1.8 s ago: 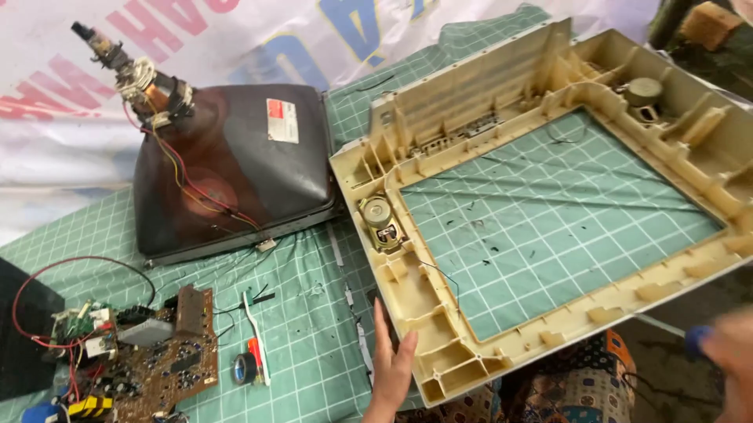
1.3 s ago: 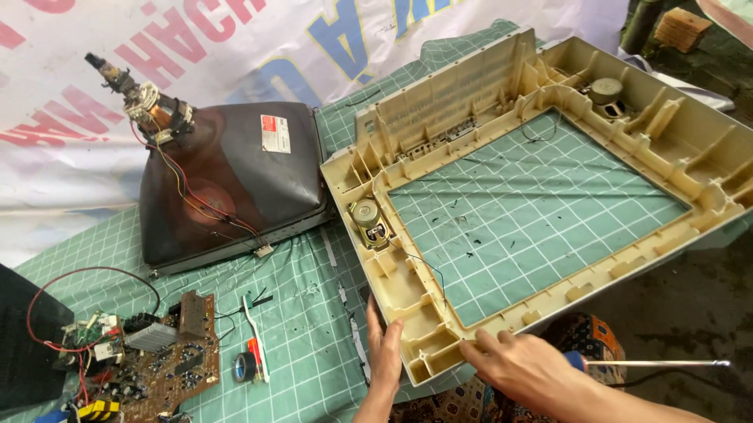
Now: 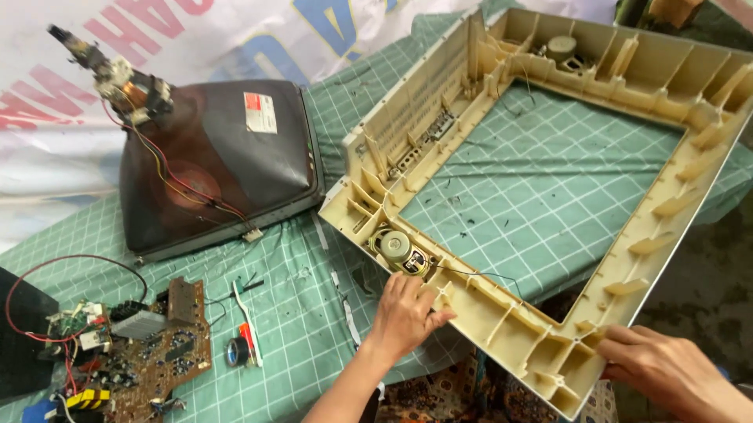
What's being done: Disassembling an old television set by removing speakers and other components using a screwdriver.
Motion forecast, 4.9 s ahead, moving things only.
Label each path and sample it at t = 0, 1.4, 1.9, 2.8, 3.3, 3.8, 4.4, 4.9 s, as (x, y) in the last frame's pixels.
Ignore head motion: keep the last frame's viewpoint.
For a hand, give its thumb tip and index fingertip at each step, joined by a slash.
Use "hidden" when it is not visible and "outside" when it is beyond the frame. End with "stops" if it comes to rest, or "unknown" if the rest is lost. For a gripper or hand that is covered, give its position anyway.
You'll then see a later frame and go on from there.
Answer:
beige plastic TV front casing: (535, 200) (518, 178) stops
blue screwdriver with orange cap: hidden (450, 227) (443, 227) (435, 216) (430, 210) (431, 213) (423, 222) (423, 208)
left hand: (454, 313)/(430, 296) (420, 247)/(425, 239) (422, 246)/(423, 237) (427, 236)/(426, 237) (434, 230)/(435, 227) (429, 237)/(433, 225) (418, 260)/(406, 262) (425, 236)/(429, 222)
right hand: (598, 377)/(605, 365) (458, 224)/(456, 220) (445, 230)/(443, 225) (397, 212)/(411, 210) (415, 212)/(422, 193) (426, 209)/(420, 205) (410, 209)/(420, 210) (410, 202)/(418, 187)

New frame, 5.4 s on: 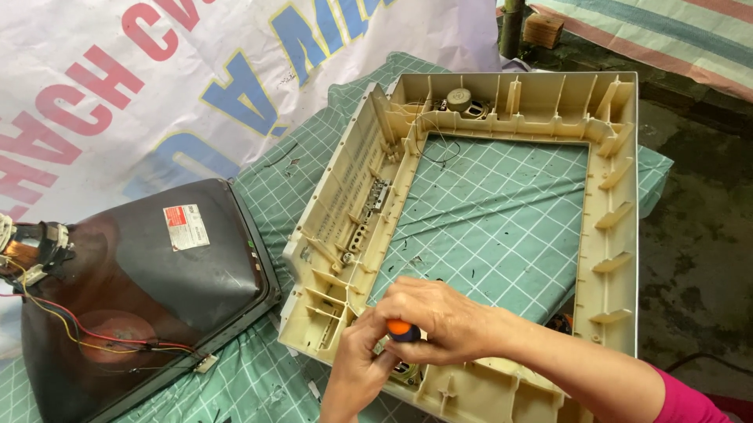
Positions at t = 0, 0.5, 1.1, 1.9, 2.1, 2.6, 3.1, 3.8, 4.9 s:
blue screwdriver with orange cap: (401, 331) (399, 328) (400, 326) (401, 324) (404, 317) (393, 314) (407, 320) (404, 310) (404, 303)
left hand: (407, 337)/(409, 318) (394, 328)/(399, 317) (406, 329)/(396, 326) (409, 338)/(403, 309) (405, 337)/(410, 321) (407, 328)/(395, 306) (408, 333)/(406, 312) (411, 329)/(410, 302) (402, 332)/(402, 314)
right hand: (387, 335)/(379, 323) (384, 326)/(383, 318) (381, 359)/(386, 307) (387, 342)/(380, 306) (390, 336)/(372, 299) (382, 335)/(378, 282) (392, 334)/(382, 305) (389, 324)/(382, 283) (392, 319)/(381, 282)

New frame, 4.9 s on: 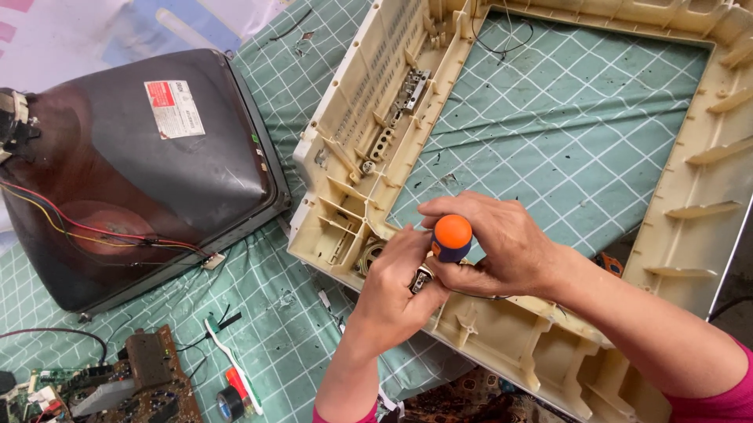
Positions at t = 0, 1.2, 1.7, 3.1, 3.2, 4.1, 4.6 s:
right hand: (432, 257)/(425, 212) (436, 264)/(424, 216) (434, 259)/(423, 213) (434, 254)/(422, 195) (432, 256)/(418, 202) (430, 272)/(418, 225) (444, 253)/(425, 222)

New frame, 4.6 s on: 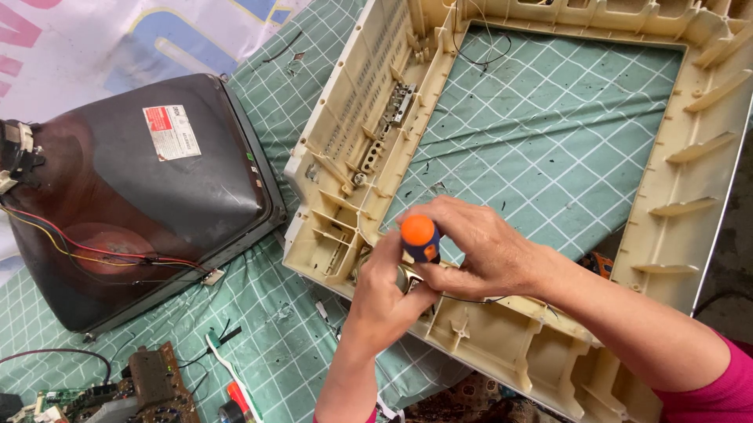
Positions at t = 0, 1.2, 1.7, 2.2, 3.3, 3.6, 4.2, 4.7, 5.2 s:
blue screwdriver with orange cap: (420, 240) (429, 243) (434, 246) (428, 247) (468, 209) (465, 209) (477, 195) (479, 165) (476, 154)
left hand: (433, 274)/(419, 244) (435, 266)/(424, 253) (434, 267)/(429, 246) (435, 267)/(424, 243) (439, 279)/(427, 273) (435, 278)/(424, 274) (422, 275)/(416, 272) (396, 236)/(388, 235) (398, 166)/(396, 167)
right hand: (425, 257)/(404, 229) (415, 265)/(396, 230) (410, 265)/(393, 229) (405, 269)/(397, 236) (438, 221)/(443, 196) (436, 220)/(442, 197) (448, 207)/(457, 184) (457, 170)/(469, 157) (456, 161)/(473, 142)

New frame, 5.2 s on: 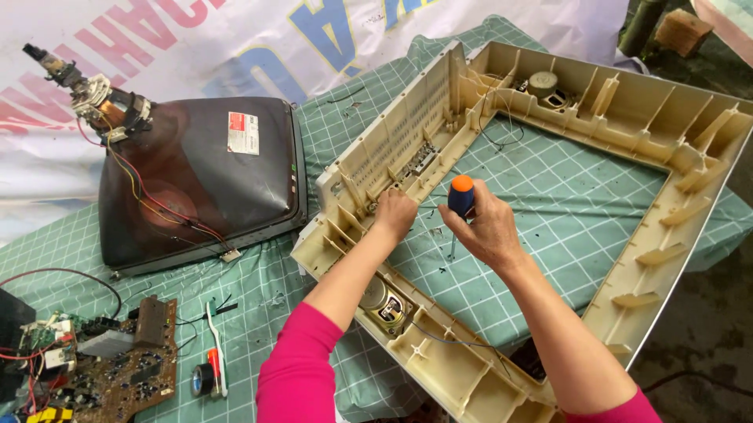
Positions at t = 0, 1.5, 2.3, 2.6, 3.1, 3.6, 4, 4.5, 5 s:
blue screwdriver with orange cap: (460, 206) (405, 268) (388, 276) (376, 287) (368, 304) (353, 307) (351, 299) (358, 301) (361, 323)
left hand: (408, 208)/(406, 209) (365, 246)/(360, 243) (368, 248)/(362, 245) (364, 245)/(361, 243) (350, 312)/(382, 285) (344, 313)/(362, 289) (347, 309)/(355, 280) (376, 305)/(352, 277) (366, 325)/(375, 297)
right hand: (444, 207)/(460, 196) (382, 278)/(386, 259) (369, 287)/(372, 271) (358, 301)/(360, 282) (364, 326)/(361, 309) (357, 326)/(349, 298) (357, 320)/(355, 301) (360, 318)/(365, 309) (364, 333)/(370, 329)

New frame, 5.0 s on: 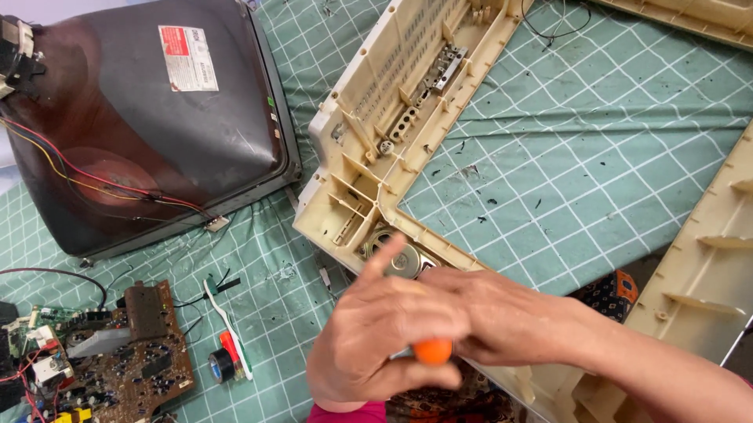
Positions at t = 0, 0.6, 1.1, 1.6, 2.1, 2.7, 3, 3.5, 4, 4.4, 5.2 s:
blue screwdriver with orange cap: (432, 345) (433, 337) (439, 328) (443, 315) (441, 307) (434, 304) (434, 293) (440, 295) (432, 295) (436, 314) (433, 292)
left hand: (463, 382)/(463, 328) (465, 372)/(460, 304) (460, 355)/(460, 295) (452, 342)/(458, 276) (458, 342)/(455, 263) (455, 332)/(442, 269) (475, 325)/(429, 256) (479, 334)/(430, 254) (482, 313)/(425, 262) (479, 343)/(446, 287) (478, 321)/(410, 245)
right hand: (426, 340)/(433, 334) (434, 325)/(437, 322) (437, 327)/(434, 315) (420, 321)/(431, 307) (434, 324)/(437, 305) (420, 331)/(437, 300) (430, 314)/(440, 301) (449, 310)/(445, 297) (434, 308)/(432, 296) (434, 326)/(439, 309) (438, 308)/(435, 299)

